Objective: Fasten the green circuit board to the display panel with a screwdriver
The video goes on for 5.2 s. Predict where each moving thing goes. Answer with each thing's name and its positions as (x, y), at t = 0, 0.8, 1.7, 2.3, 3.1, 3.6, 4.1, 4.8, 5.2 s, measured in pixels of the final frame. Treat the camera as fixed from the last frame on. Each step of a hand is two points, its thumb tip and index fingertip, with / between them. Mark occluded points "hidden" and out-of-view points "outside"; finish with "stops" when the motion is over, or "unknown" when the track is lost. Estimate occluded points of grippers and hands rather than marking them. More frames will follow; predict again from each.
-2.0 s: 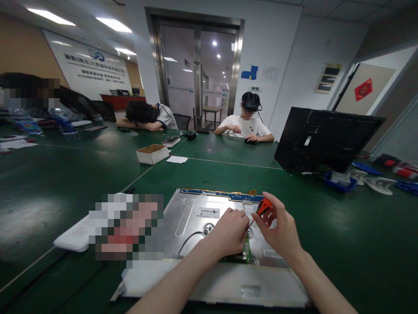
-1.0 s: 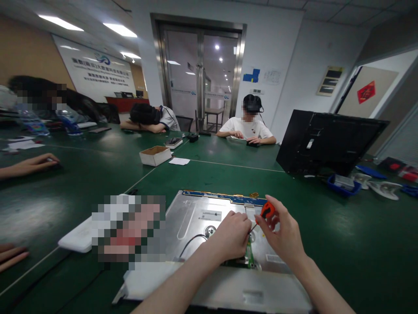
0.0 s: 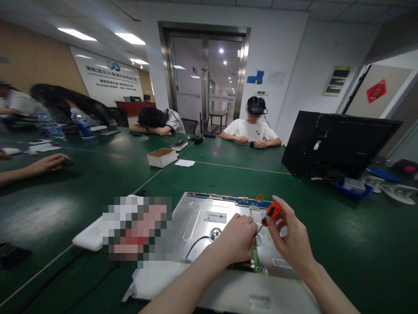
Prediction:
right hand: (269, 216)/(268, 198) (267, 218)/(268, 199) (269, 216)/(268, 199) (266, 216)/(267, 199) (268, 214)/(266, 198) (267, 214)/(270, 199) (271, 211)/(271, 195) (274, 210)/(269, 199) (271, 213)/(282, 206)

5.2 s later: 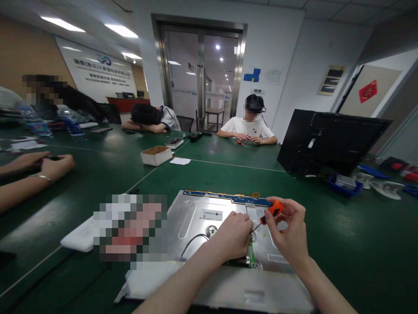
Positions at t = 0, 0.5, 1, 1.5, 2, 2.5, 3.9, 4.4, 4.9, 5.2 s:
right hand: (266, 210)/(277, 203) (268, 210)/(269, 198) (268, 209)/(272, 199) (266, 209)/(273, 199) (266, 209)/(279, 204) (269, 207)/(273, 200) (264, 210)/(274, 201) (264, 212)/(278, 202) (269, 210)/(268, 198) (263, 212)/(274, 203)

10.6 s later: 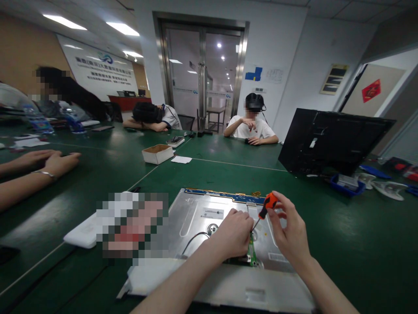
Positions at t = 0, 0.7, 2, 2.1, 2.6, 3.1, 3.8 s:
right hand: (271, 208)/(269, 195) (271, 209)/(267, 195) (264, 212)/(274, 201) (265, 212)/(271, 199) (263, 212)/(268, 195) (267, 210)/(268, 191) (267, 211)/(268, 191)

